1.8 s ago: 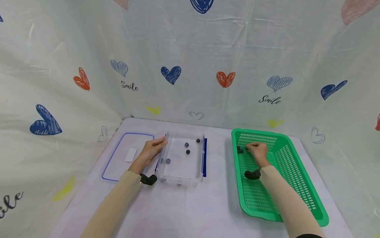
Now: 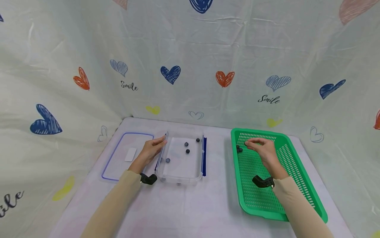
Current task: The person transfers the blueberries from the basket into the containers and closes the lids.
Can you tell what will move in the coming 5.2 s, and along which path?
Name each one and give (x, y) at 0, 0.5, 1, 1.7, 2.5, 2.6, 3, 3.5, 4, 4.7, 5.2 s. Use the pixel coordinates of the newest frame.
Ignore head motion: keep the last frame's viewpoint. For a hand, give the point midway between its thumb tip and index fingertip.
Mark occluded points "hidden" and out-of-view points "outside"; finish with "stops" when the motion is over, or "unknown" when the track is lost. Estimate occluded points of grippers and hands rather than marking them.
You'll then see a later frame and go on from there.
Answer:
blueberry: (245, 143) (236, 144) (219, 143) (201, 143) (195, 146) (195, 146) (185, 165) stops
right hand: (246, 142) (236, 142) (218, 143) (202, 144) (195, 147) (195, 147) (194, 147) (197, 143) (209, 136) (236, 133) (243, 138)

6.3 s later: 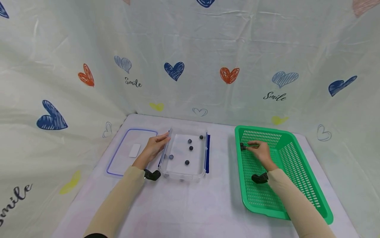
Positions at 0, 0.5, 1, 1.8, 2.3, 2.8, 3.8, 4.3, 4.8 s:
blueberry: (244, 147) (245, 148) (246, 147) (247, 147) (249, 144) (250, 141) (240, 137) (228, 135) (218, 134)
right hand: (247, 146) (245, 147) (245, 148) (247, 146) (249, 144) (251, 140) (240, 137) (229, 135) (218, 134)

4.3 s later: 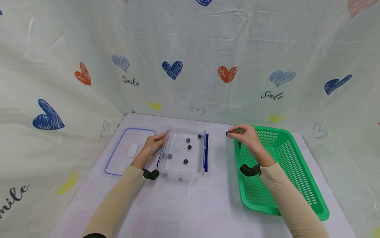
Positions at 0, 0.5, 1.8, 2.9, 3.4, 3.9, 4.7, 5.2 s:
blueberry: (227, 134) (217, 133) (198, 142) (193, 165) stops
right hand: (228, 134) (216, 133) (198, 144) (199, 143) (209, 137) (225, 132) (243, 137) (242, 143)

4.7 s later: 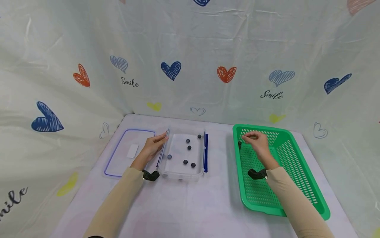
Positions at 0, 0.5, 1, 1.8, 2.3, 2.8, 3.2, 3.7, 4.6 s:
blueberry: (240, 147) (240, 147) (240, 147) (240, 148) (240, 147) (240, 148) (240, 147) (241, 145) (247, 139)
right hand: (243, 137) (242, 143) (241, 146) (239, 148) (239, 147) (239, 147) (240, 147) (242, 144) (247, 138)

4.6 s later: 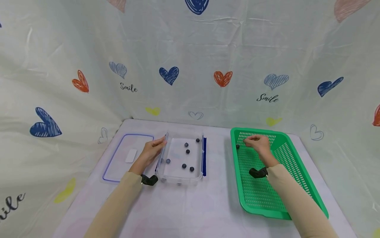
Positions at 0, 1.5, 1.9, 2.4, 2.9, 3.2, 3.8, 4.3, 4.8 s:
blueberry: (245, 141) (221, 130) (211, 132) (202, 137) (196, 143) (195, 145) (197, 149) stops
right hand: (245, 140) (221, 130) (211, 132) (201, 137) (196, 144) (194, 146) (194, 146) (203, 138) (220, 133)

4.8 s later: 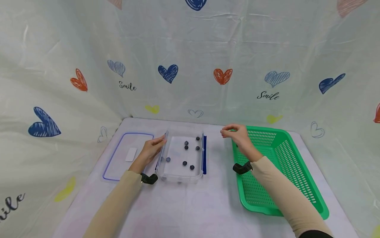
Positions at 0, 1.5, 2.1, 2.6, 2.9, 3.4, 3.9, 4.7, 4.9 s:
blueberry: (238, 144) (238, 144) (238, 144) (238, 144) (237, 143) (239, 144) (246, 141) (248, 136) (247, 134)
right hand: (220, 131) (240, 141) (239, 143) (238, 144) (237, 145) (240, 144) (246, 141) (249, 135) (248, 133)

